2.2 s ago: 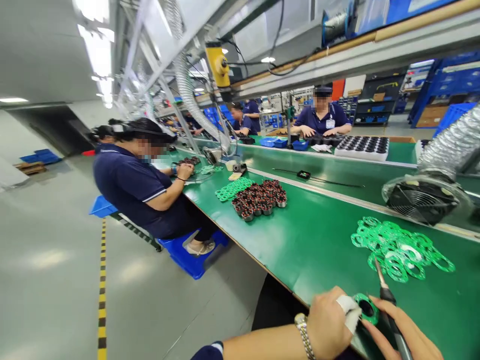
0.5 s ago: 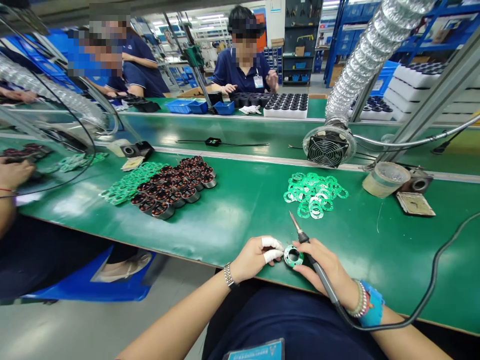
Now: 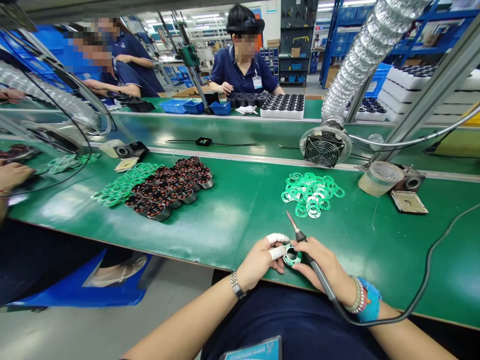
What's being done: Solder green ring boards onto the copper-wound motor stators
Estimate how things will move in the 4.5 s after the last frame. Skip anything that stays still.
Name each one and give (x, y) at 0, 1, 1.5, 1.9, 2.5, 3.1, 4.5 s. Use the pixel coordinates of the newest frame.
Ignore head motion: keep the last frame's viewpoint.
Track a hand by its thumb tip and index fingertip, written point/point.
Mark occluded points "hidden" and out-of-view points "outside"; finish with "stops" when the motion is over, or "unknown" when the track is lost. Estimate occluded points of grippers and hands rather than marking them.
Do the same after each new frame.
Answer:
soldering iron: (311, 258) (316, 261) (316, 260) (315, 261) (317, 258) (321, 215) (318, 260)
stator with green ring board attached: (291, 255) (300, 258) (305, 255) (303, 254) (304, 252) (276, 156) (246, 152)
green ring circuit board: hidden hidden hidden hidden hidden (303, 208) (305, 255)
left hand: (289, 248)/(288, 242) (283, 254)/(284, 260) (286, 254)/(284, 254) (291, 254)/(286, 255) (283, 271)/(292, 255) (278, 168)/(273, 159) (268, 268)/(266, 237)
right hand: (297, 263)/(293, 249) (302, 266)/(297, 253) (302, 266)/(297, 251) (302, 266)/(297, 252) (304, 264)/(301, 250) (317, 220)/(309, 209) (306, 265)/(299, 249)

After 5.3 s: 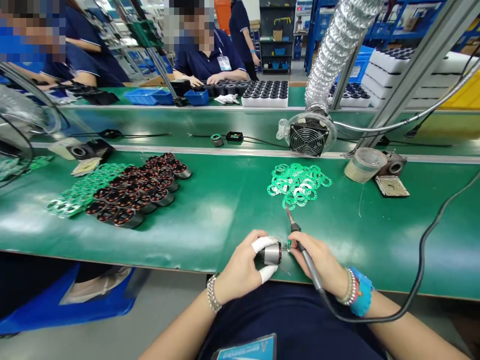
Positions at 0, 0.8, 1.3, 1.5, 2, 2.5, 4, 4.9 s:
soldering iron: (304, 251) (339, 251) (340, 251) (341, 249) (342, 248) (333, 248) (290, 237) (303, 235)
copper-wound motor stator: (272, 254) (270, 245) (271, 244) (270, 245) (270, 246) (281, 247) (275, 245) (277, 245)
green ring circuit board: (289, 245) (295, 243) (295, 243) (295, 243) (295, 243) (305, 243) (277, 242) (277, 244)
left hand: (272, 265)/(280, 244) (273, 255)/(277, 233) (274, 254)/(278, 233) (274, 255)/(278, 233) (273, 256)/(278, 235) (281, 260)/(281, 238) (280, 256)/(276, 247) (277, 254)/(274, 245)
right hand: (295, 250)/(287, 243) (319, 250)/(311, 250) (320, 249)/(312, 248) (322, 246)/(314, 244) (323, 245)/(316, 237) (316, 245)/(310, 239) (277, 252)/(273, 229) (286, 233)/(284, 222)

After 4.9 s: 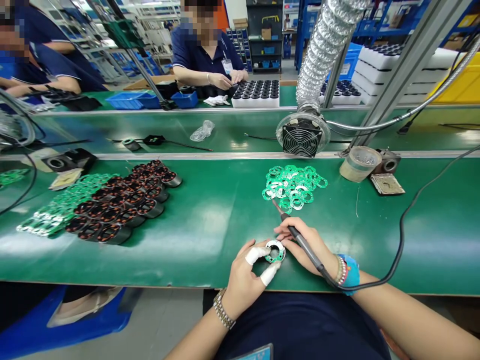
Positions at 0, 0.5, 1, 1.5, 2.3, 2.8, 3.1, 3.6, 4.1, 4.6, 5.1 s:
soldering iron: (301, 241) (296, 245) (291, 244) (289, 244) (292, 244) (291, 244) (291, 244) (302, 253) (318, 259) (317, 259) (290, 247)
left hand: (275, 262)/(271, 253) (278, 265)/(273, 252) (263, 260)/(264, 256) (250, 257)/(250, 253) (270, 253)/(267, 251) (266, 246)/(268, 249) (267, 249)/(262, 252) (268, 253)/(263, 251) (267, 252)/(263, 250) (268, 251)/(262, 250) (264, 249)/(265, 246)
right hand: (284, 240)/(281, 229) (282, 253)/(275, 239) (279, 260)/(269, 240) (280, 261)/(270, 242) (279, 260)/(271, 239) (279, 260)/(270, 239) (278, 261)/(270, 239) (288, 253)/(277, 248) (298, 257)/(286, 254) (297, 257)/(287, 255) (277, 258)/(266, 245)

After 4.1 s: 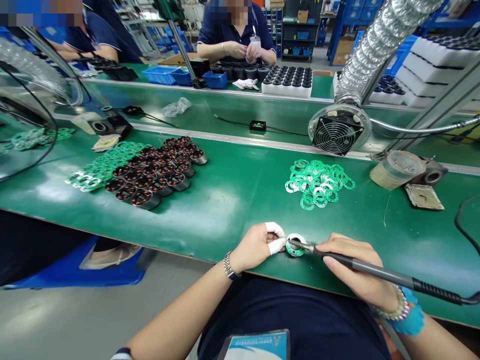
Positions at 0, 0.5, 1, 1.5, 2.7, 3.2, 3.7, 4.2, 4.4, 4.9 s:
soldering iron: (351, 263) (351, 263) (316, 245) (318, 252) (326, 257) (353, 266) (349, 257) (324, 253) (325, 253) (318, 260)
left hand: (290, 245)/(284, 242) (290, 244)/(284, 242) (287, 241)/(288, 238) (290, 273)/(299, 270) (291, 246)/(287, 250) (292, 247)/(287, 252) (292, 247)/(287, 251) (287, 258)/(287, 258) (298, 248)/(294, 249) (296, 247)/(292, 248)
right hand: (327, 256)/(315, 251) (327, 256)/(317, 253) (300, 253)/(290, 237) (303, 253)/(298, 235) (310, 251)/(300, 247) (329, 260)/(318, 255) (327, 252)/(316, 242) (306, 253)/(302, 234) (307, 252)/(303, 234) (306, 256)/(294, 250)

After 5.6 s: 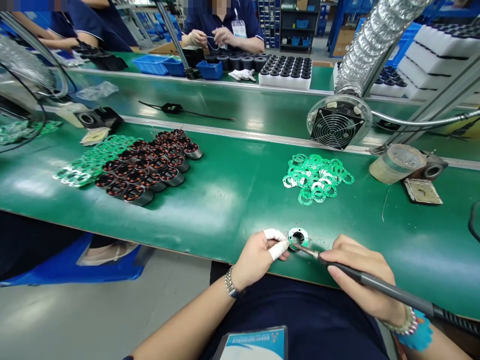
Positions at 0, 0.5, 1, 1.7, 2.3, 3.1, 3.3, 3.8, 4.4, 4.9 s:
soldering iron: (360, 277) (366, 277) (436, 194) (323, 239) (322, 239) (323, 241) (323, 243) stops
left hand: (290, 243)/(288, 246) (290, 243)/(287, 246) (290, 243)/(287, 247) (297, 252)/(287, 217) (280, 252)/(289, 249) (288, 245)/(288, 248) (288, 242)/(285, 249) (281, 255)/(293, 244) (281, 240)/(287, 236) (291, 239)/(288, 236)
right hand: (333, 267)/(320, 260) (341, 269)/(328, 262) (418, 177)/(419, 169) (303, 251)/(301, 231) (303, 250)/(301, 230) (302, 250)/(302, 231) (301, 249)/(301, 232) (302, 248)/(301, 232) (304, 248)/(303, 233) (304, 250)/(304, 235)

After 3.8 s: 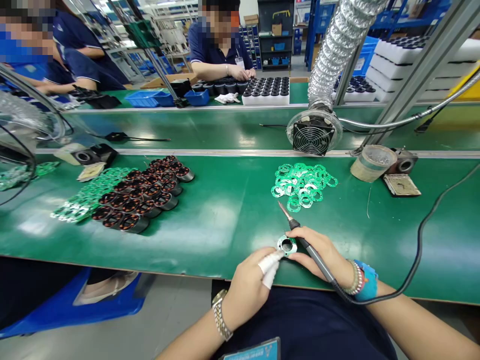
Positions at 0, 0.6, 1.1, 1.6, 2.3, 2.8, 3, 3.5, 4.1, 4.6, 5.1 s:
soldering iron: (308, 246) (309, 248) (309, 248) (310, 248) (309, 248) (323, 246) (313, 248) stops
left hand: (272, 263)/(283, 251) (272, 249)/(277, 244) (280, 246)/(279, 244) (281, 243)/(279, 246) (287, 237)/(280, 241) (282, 252)/(284, 250) (279, 249)/(284, 249) (278, 248)/(282, 249) (283, 246)/(282, 243) (288, 244)/(282, 245) (273, 261)/(285, 244)
right hand: (291, 254)/(288, 238) (292, 254)/(289, 239) (293, 255)/(290, 241) (293, 254)/(289, 241) (293, 254)/(290, 241) (302, 253)/(297, 231) (297, 255)/(293, 236) stops

